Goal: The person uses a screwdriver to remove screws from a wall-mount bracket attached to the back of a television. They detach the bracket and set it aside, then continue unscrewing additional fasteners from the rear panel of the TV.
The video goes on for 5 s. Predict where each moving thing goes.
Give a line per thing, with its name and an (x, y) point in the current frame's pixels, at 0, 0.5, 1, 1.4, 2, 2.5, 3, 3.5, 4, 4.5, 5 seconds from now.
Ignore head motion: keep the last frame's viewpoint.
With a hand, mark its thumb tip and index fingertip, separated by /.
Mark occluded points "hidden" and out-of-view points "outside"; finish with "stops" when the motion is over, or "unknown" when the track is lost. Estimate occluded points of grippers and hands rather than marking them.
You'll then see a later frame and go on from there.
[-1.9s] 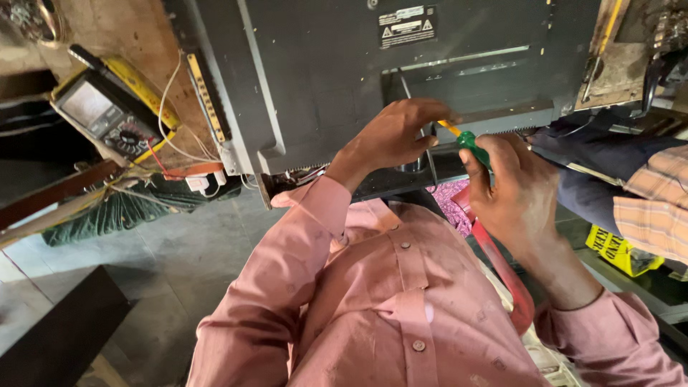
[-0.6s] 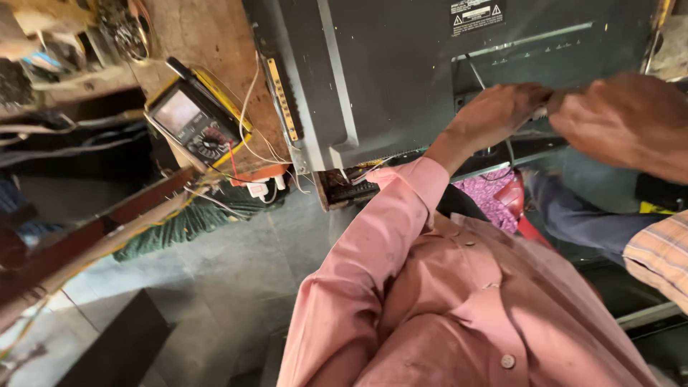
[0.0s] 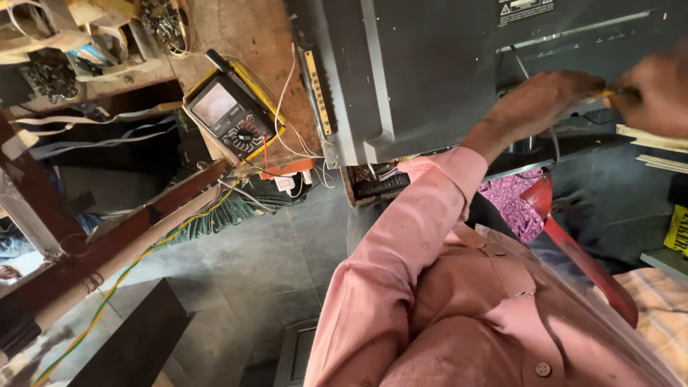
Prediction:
green and yellow screwdriver: (609, 95) (612, 90) (601, 96) (603, 96) (591, 90) (603, 98) (597, 93) (564, 85) (634, 83) outside (667, 86)
left hand: (588, 96)/(607, 90) (489, 149)/(488, 145) (411, 166)/(409, 161) (411, 155)/(408, 149) (409, 152)/(401, 143) (411, 154)/(406, 146) (407, 156)/(405, 151) (543, 105)/(562, 80) (570, 99)/(583, 74) (577, 93)/(591, 75) (573, 92)/(586, 70)
right hand: (604, 97)/(600, 87) (613, 93)/(611, 92) (609, 105)/(608, 107) (608, 105)/(605, 105) (612, 109)/(627, 100) (609, 103)/(607, 109) (639, 112)/(619, 84) (615, 102)/(620, 104) (655, 101)/(651, 79) (675, 111)/(681, 80) (665, 107)/(677, 79)

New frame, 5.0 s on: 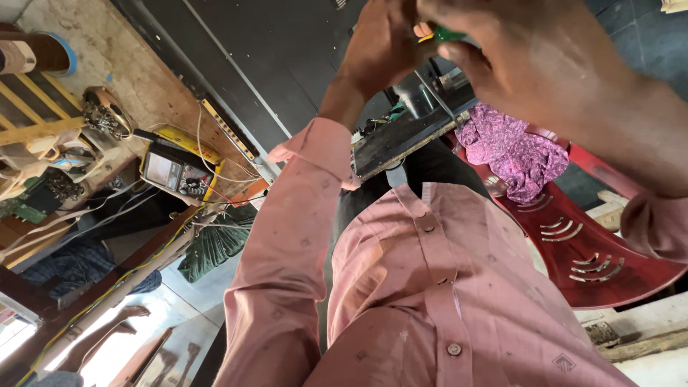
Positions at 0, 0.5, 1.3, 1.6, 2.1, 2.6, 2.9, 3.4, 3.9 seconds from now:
green and yellow screwdriver: (439, 35) (442, 32) (445, 25) (440, 32) (444, 36) (413, 56) (394, 67) (378, 86) (407, 61)
black TV power cord: (439, 100) (425, 86) (318, 116) (298, 114) (353, 105) (360, 75) (358, 57) (347, 145) (347, 145)
left hand: (439, 41)/(437, 15) (470, 193)/(462, 171) (316, 195)/(322, 193) (287, 163)/(296, 163) (338, 131)/(320, 112) (366, 72)/(367, 63) (368, 93)/(365, 77) (398, 77)/(388, 62) (390, 86)/(377, 68)
right hand: (450, 55)/(443, 25) (460, 66)/(453, 21) (457, 45)/(466, 2) (445, 46)/(450, 14) (470, 40)/(466, 33) (437, 61)/(435, 45) (413, 77)/(405, 64) (405, 110)/(394, 95) (420, 71)/(425, 47)

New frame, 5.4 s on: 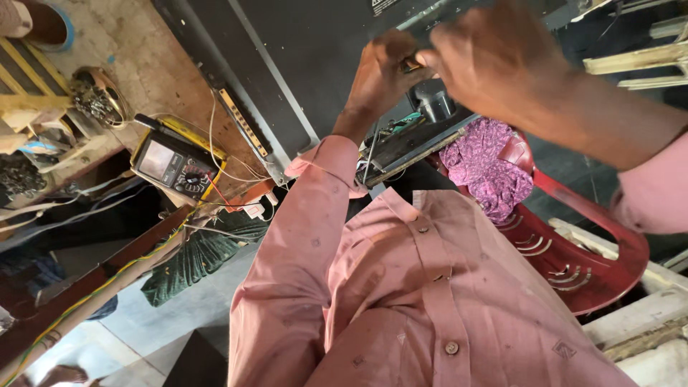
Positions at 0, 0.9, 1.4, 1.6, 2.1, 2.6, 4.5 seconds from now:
green and yellow screwdriver: (414, 63) (443, 60) (470, 56) (483, 60) (480, 61) (470, 64) hidden
left hand: (430, 73)/(419, 56) (429, 80)/(420, 50) (400, 91)/(408, 65) (405, 93)/(419, 67) (415, 95)/(433, 70) (440, 84)/(439, 71) (487, 64)/(491, 37)
right hand: (430, 64)/(464, 61) (466, 70)/(450, 52) (503, 71)/(490, 49) (511, 74)/(497, 52) (512, 79)/(498, 57) (497, 79)/(488, 54) unknown

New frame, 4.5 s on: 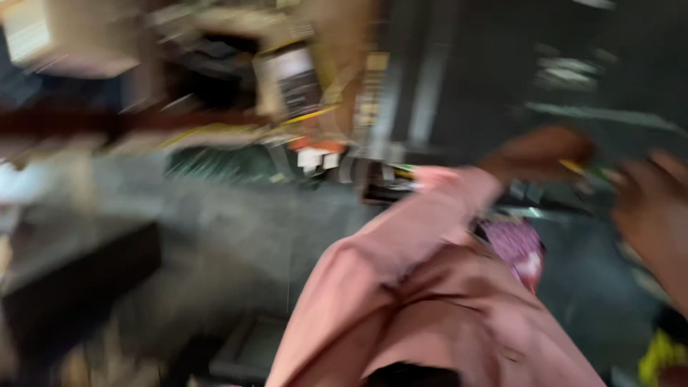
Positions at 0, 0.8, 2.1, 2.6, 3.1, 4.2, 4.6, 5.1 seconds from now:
green and yellow screwdriver: hidden (608, 166) (643, 182) (623, 197) (615, 207) (578, 191) (568, 187) (576, 197)
left hand: (593, 181)/(612, 163) (567, 172)/(571, 156) (528, 160)/(543, 154) (520, 152)/(529, 151) (523, 154)/(525, 155) (559, 177)/(571, 173) (547, 183)/(568, 177) (569, 201)/(580, 198)

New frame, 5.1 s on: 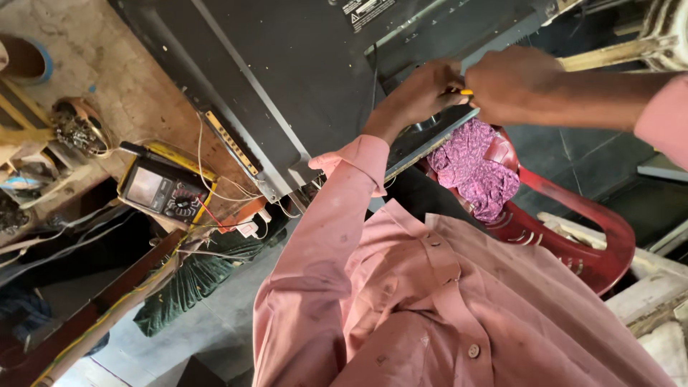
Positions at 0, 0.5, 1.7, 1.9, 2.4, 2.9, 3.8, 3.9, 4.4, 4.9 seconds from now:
green and yellow screwdriver: (469, 92) hidden (469, 90) (474, 89) (473, 92) (469, 93) (464, 91) (467, 96) (466, 84) (477, 68)
left hand: (465, 101)/(471, 92) (459, 98)/(458, 88) (458, 94)/(460, 79) (421, 104)/(418, 89) (409, 123)/(403, 102) (412, 156)/(412, 148) (413, 154)/(414, 149) (415, 155)/(413, 148) (463, 98)/(461, 87) (460, 95)/(455, 82)
right hand: (487, 114)/(495, 103) (489, 102)/(492, 100) (486, 94)/(496, 95) (478, 100)/(487, 103) (473, 95)/(481, 97) (471, 97)/(479, 101) (477, 104)/(491, 101) (477, 105)/(489, 98) (478, 95)/(454, 64) (484, 80)/(493, 60)

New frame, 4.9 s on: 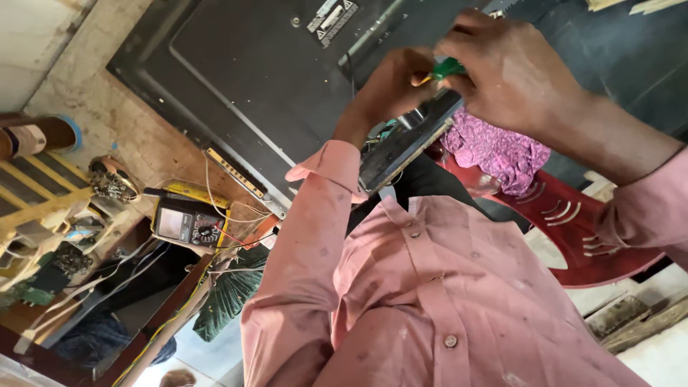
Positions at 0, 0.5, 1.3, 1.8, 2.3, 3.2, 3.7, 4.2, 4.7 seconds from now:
green and yellow screwdriver: (437, 72) (435, 75) (470, 73) (427, 108) (408, 118) (419, 109) stops
left hand: (441, 89)/(434, 76) (435, 92)/(434, 75) (404, 96)/(407, 72) (354, 78)/(362, 77) (393, 121)/(397, 103) (405, 158)/(397, 140) (409, 152)/(406, 134) stops
right hand: (447, 82)/(453, 60) (462, 91)/(457, 77) (500, 88)/(474, 69) (449, 120)/(441, 100) (435, 136)/(419, 120) (422, 111)/(435, 120) (437, 115)/(445, 110) (453, 115)/(462, 108) (443, 116)/(453, 107)

